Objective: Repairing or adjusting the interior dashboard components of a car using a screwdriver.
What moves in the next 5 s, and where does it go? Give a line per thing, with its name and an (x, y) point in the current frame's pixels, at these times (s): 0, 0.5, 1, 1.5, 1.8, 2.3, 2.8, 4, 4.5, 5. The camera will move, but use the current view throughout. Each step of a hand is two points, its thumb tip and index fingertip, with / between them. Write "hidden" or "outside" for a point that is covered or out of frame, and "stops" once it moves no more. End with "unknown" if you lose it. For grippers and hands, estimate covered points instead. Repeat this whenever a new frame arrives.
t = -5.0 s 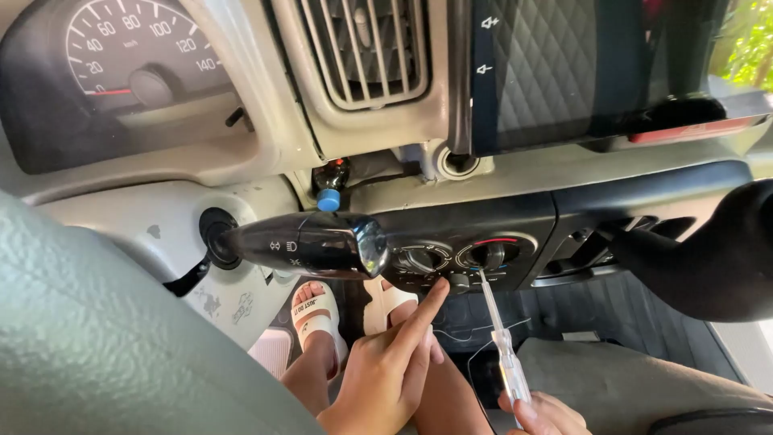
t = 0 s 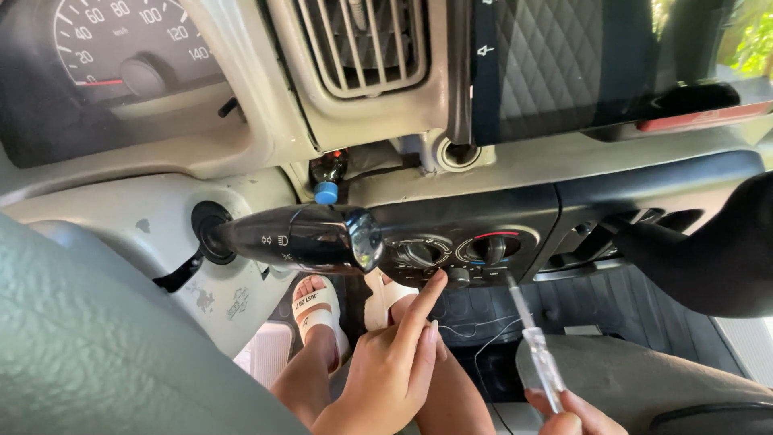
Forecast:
clear-handled tester screwdriver: (536, 346) (532, 351) (531, 349) (508, 348) (504, 344) (505, 342) (501, 342) stops
right hand: (562, 412)/(545, 388) (556, 420)/(560, 387) (563, 409)/(560, 391) (537, 387)/(534, 373) (531, 381)/(534, 371) (531, 378)/(531, 369) (531, 377)/(532, 367) (509, 373)/(501, 358) (503, 367)/(499, 355) (506, 367)/(503, 356)

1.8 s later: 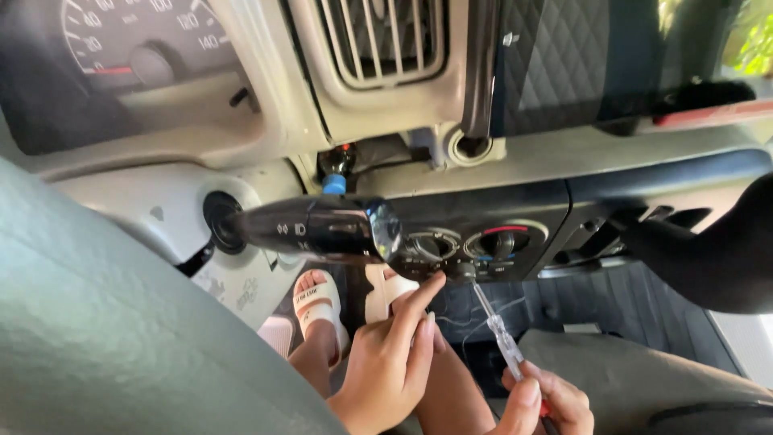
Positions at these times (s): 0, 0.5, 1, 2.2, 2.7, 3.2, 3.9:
clear-handled tester screwdriver: (505, 342) (506, 340) (501, 340) (501, 343) (500, 340) (500, 343) (490, 358)
left hand: (428, 322)/(439, 278) (427, 324)/(437, 280) (428, 323)/(439, 277) (429, 321)/(435, 274) (427, 320)/(434, 275) (427, 320)/(439, 278) (421, 315)/(443, 302)
right hand: (531, 380)/(534, 370) (532, 376)/(532, 368) (531, 375)/(532, 365) (511, 371)/(503, 357) (505, 365)/(501, 353) (508, 366)/(505, 354) (508, 400)/(510, 380)

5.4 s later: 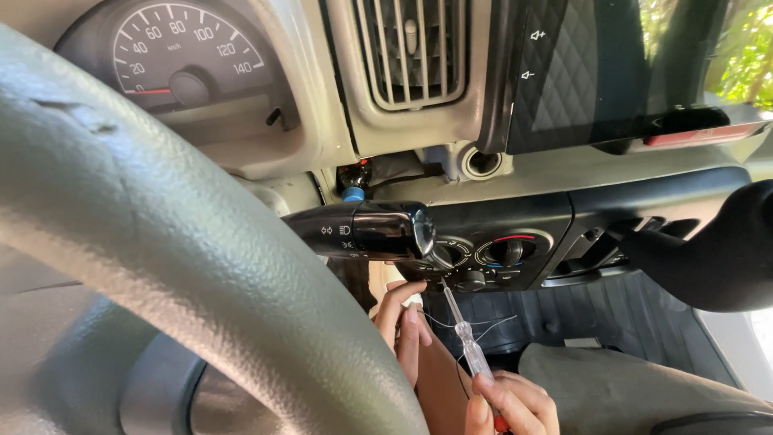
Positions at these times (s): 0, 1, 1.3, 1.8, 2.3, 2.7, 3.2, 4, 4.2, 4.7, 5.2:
clear-handled tester screwdriver: (472, 353) (471, 354) (478, 354) (468, 356) (457, 354) (458, 353) (452, 355) (476, 356) (473, 356) (473, 355) (456, 353)
right hand: (480, 394)/(483, 379) (481, 398)/(482, 381) (492, 398)/(494, 382) (477, 396)/(475, 387) (461, 399)/(464, 381) (461, 397)/(466, 379) (458, 402)/(461, 382) (486, 392)/(488, 385) (484, 386)/(485, 383) (484, 387)/(485, 380) (469, 392)/(471, 375)

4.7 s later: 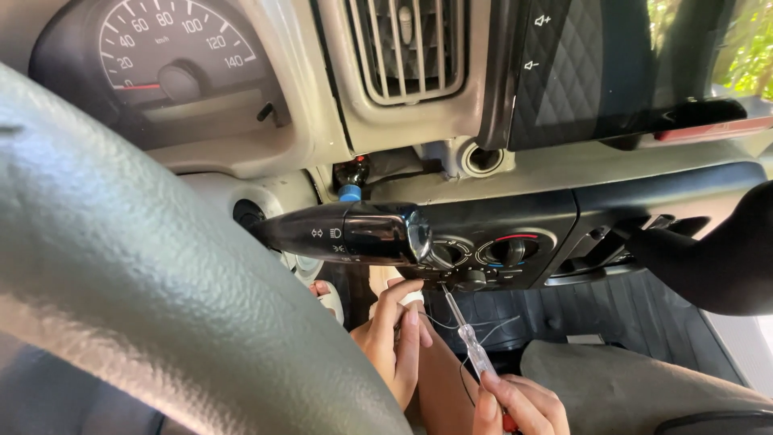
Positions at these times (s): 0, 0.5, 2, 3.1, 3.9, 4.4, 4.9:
clear-handled tester screwdriver: (476, 353) (459, 350) (506, 354) (495, 350) (471, 343) (496, 345) (499, 354)
right hand: (487, 385)/(488, 377) (472, 390)/(474, 373) (532, 397)/(518, 388) (498, 412)/(507, 393) (484, 403)/(482, 385) (526, 408)/(525, 373) (530, 397)/(505, 387)

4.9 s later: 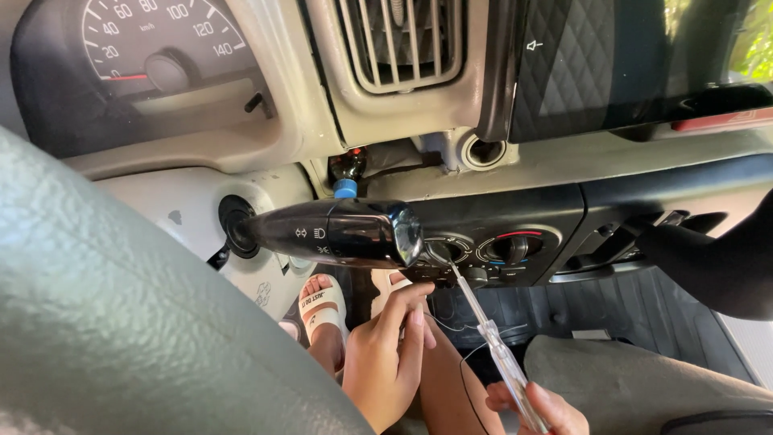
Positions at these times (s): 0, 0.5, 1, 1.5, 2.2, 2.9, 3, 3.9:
clear-handled tester screwdriver: (500, 352) (500, 354) (482, 359) (455, 349) (492, 352) (511, 354) (525, 356) (547, 352)
right hand: (532, 397)/(506, 385) (537, 411)/(522, 387) outside/(514, 398) (469, 411)/(477, 391) (514, 403)/(494, 404) (540, 411)/(527, 391) (555, 397)/(520, 400) (579, 398)/(541, 395)

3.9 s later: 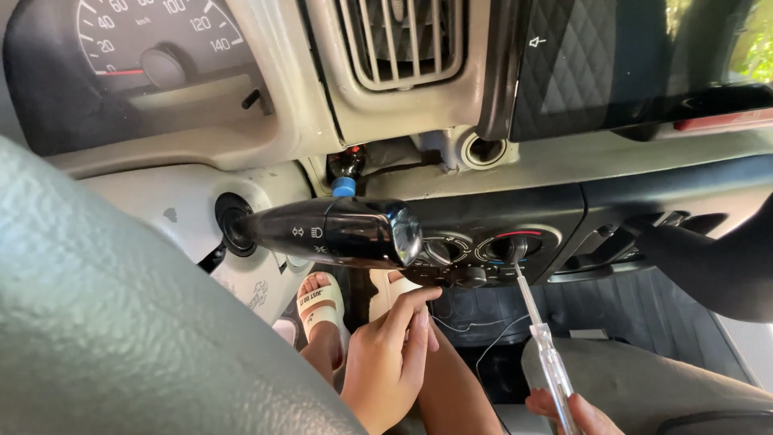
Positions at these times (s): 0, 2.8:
clear-handled tester screwdriver: (546, 350) outside
left hand: (420, 317)/(436, 294) (219, 433)/(233, 398)
right hand: (577, 396)/(539, 393) outside

